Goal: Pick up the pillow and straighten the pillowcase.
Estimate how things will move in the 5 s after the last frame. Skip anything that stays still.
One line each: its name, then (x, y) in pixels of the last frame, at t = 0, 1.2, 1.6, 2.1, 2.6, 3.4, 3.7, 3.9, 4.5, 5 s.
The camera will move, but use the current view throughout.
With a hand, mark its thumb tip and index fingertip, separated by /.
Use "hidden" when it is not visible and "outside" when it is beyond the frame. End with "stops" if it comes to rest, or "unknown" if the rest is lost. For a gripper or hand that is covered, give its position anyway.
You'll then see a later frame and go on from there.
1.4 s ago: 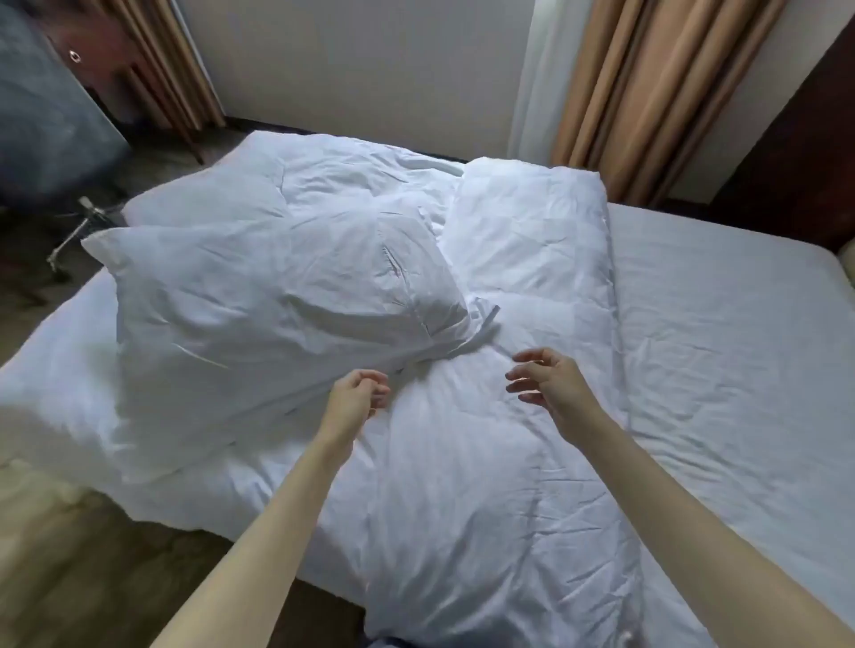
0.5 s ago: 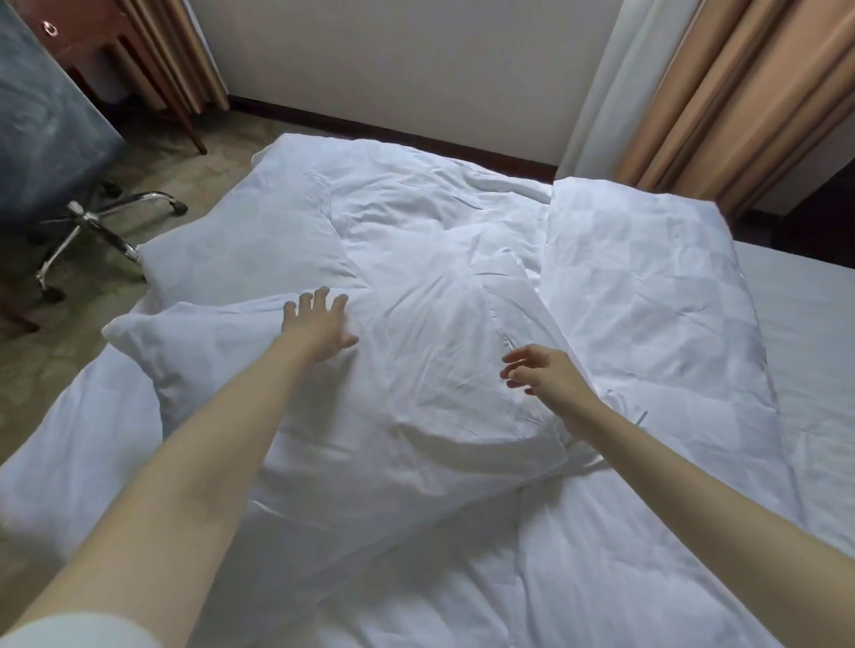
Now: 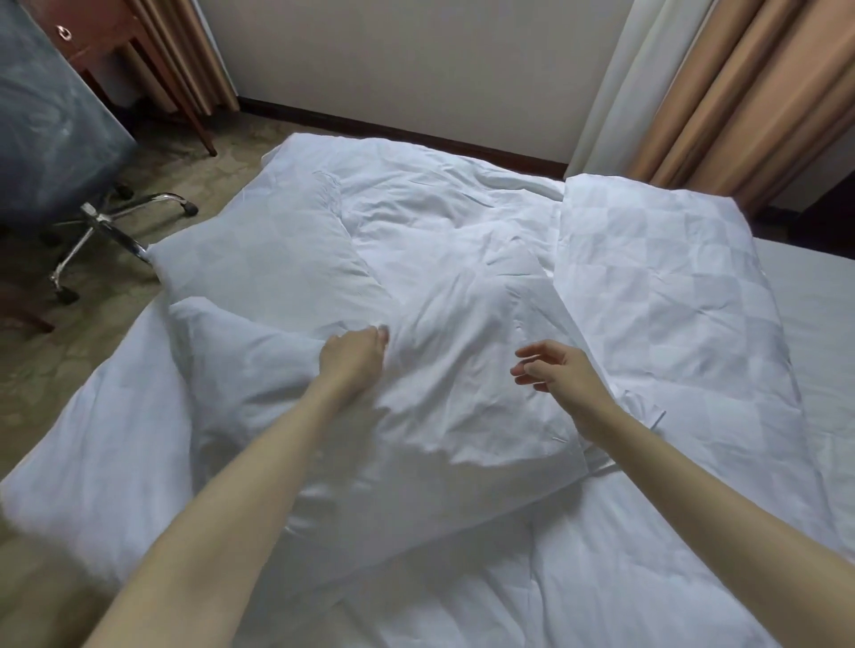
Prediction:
white pillow with flanged pillowcase: (381, 428) (489, 596) (532, 599) (525, 614) (621, 589) outside (845, 623) (829, 614) (781, 584) outside
left hand: (380, 327)/(374, 343) (479, 527)/(472, 534) (484, 518)/(459, 495) (465, 506)/(457, 513) (569, 471)/(554, 477) outside (804, 533)/(766, 537) (849, 522)/(810, 513) (818, 536)/(727, 511) outside
right hand: (525, 369)/(515, 358) (590, 549)/(633, 527) outside/(678, 599) (658, 595)/(686, 576) outside outside outside outside outside outside

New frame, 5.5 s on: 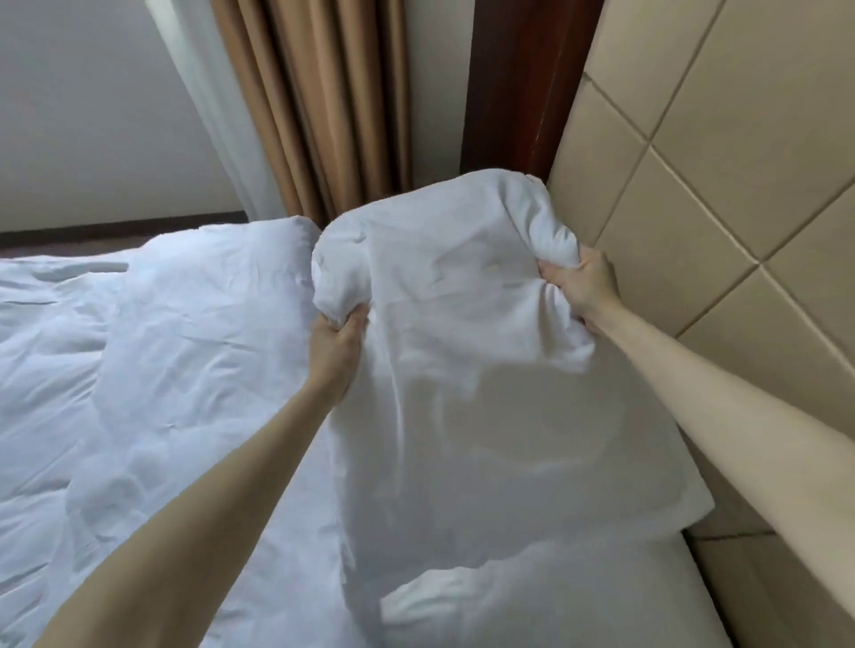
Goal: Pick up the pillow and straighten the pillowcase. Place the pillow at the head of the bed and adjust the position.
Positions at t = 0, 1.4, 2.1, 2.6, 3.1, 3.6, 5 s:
white pillow with flanged pillowcase: (481, 374) (562, 257) (575, 259) (584, 266) (595, 263) (607, 279) outside
left hand: (365, 304)/(361, 299) (457, 284)/(461, 289) (468, 303)/(472, 313) (495, 298)/(498, 303) (507, 290)/(515, 298) (493, 320)/(514, 322) outside
right hand: (537, 267)/(541, 257) (632, 261)/(632, 245) (618, 305)/(664, 269) (641, 260)/(662, 236) (690, 262)/(692, 259) (713, 291)/(699, 285) outside

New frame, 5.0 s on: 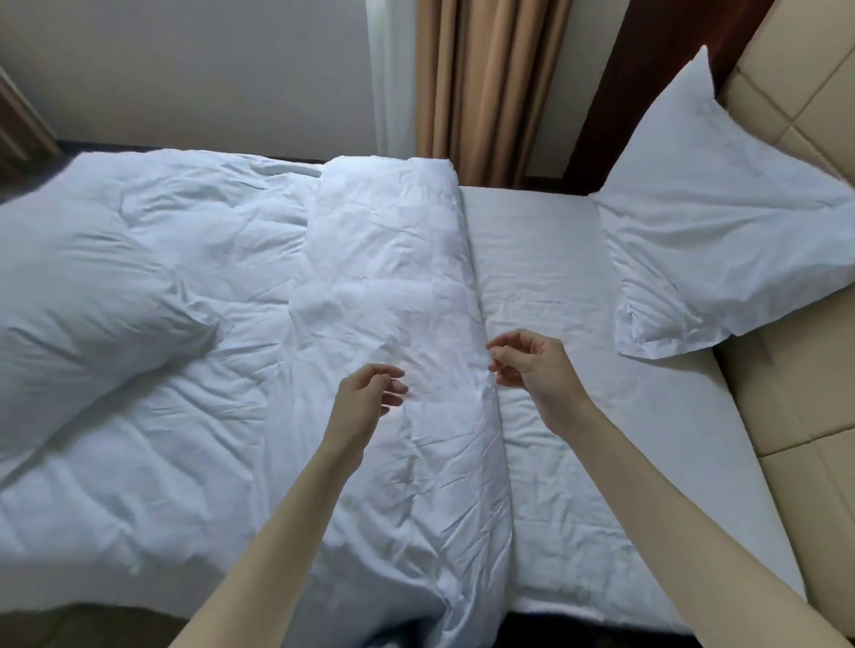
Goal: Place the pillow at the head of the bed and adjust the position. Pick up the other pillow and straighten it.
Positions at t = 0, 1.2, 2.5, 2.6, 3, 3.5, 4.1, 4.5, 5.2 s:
plump white checkered pillow: (73, 314) (73, 314) (73, 314) (72, 315) (101, 320) (94, 313) (136, 355) (205, 373) (292, 414)
left hand: (386, 383)/(406, 377) outside outside outside outside outside outside (16, 295)/(24, 317) (100, 296)/(101, 327)
right hand: (492, 353)/(486, 350) (64, 294)/(48, 286) (47, 224)/(76, 219) (58, 222)/(96, 219) (85, 233)/(131, 247) (78, 229)/(94, 247) (136, 246)/(128, 269) (224, 275)/(229, 310) (338, 302)/(332, 346)

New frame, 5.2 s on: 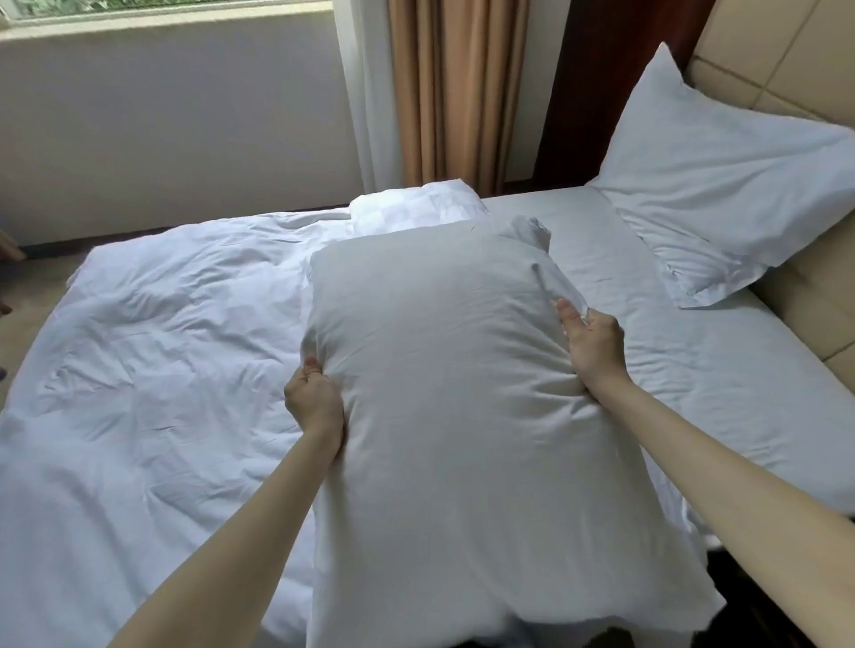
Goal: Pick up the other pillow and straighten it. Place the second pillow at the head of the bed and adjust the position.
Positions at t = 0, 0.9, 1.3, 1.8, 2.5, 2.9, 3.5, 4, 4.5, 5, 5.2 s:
plump white checkered pillow: (474, 428) (649, 431) (698, 423) (736, 396) outside (826, 362) outside outside outside outside outside
left hand: (308, 356)/(325, 383) (524, 348)/(546, 376) (602, 320)/(623, 353) (626, 297)/(647, 321) (792, 279)/(797, 278) (782, 272)/(804, 270) (801, 276)/(819, 281) (794, 279)/(817, 281) (804, 270)/(821, 272) (714, 221)/(723, 220) (684, 217)/(690, 217)
right hand: (561, 299)/(570, 338) (799, 295)/(827, 337) outside outside outside outside outside outside outside (853, 187)/(836, 190) (800, 186)/(787, 183)

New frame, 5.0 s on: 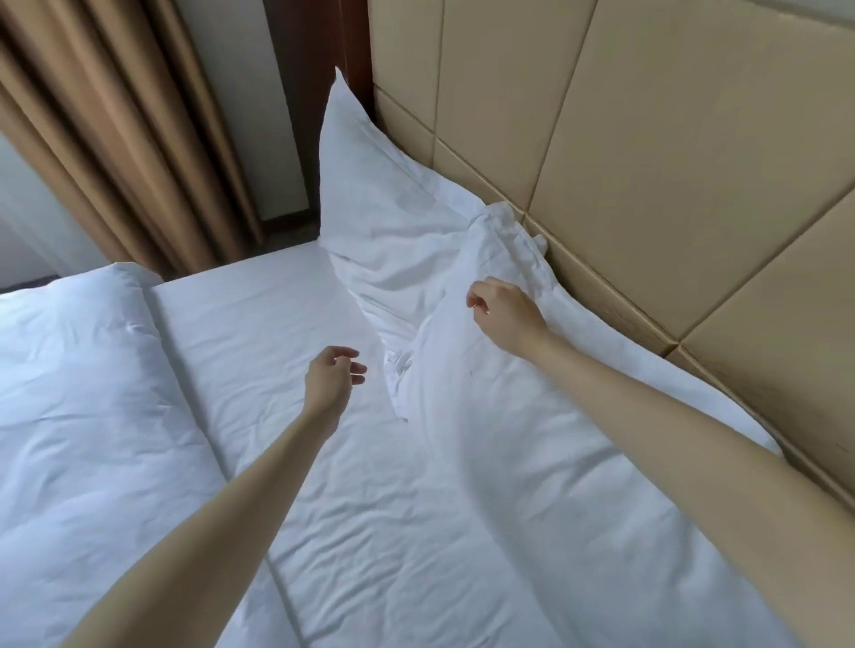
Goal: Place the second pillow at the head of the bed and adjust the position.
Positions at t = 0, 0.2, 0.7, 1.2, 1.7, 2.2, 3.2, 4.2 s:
white pillow with flanged pillowcase: (394, 234) (394, 234) (394, 234) (406, 229) (398, 224) (384, 208) (386, 250) (394, 241)
plump white checkered pillow: (574, 461) (574, 461) (555, 442) (563, 438) stops
left hand: (340, 366)/(358, 357) (326, 344)/(340, 338) (389, 309)/(385, 315) (427, 317)/(415, 313) (456, 314)/(425, 297) (401, 301)/(381, 287) (335, 313)/(351, 308) (333, 290)/(347, 292)
right hand: (486, 303)/(473, 304) (453, 285)/(444, 278) (487, 315)/(496, 320) (464, 276)/(468, 281) (455, 266)/(454, 268) (426, 234)/(425, 228) (437, 250)/(457, 219) (464, 220)/(477, 212)

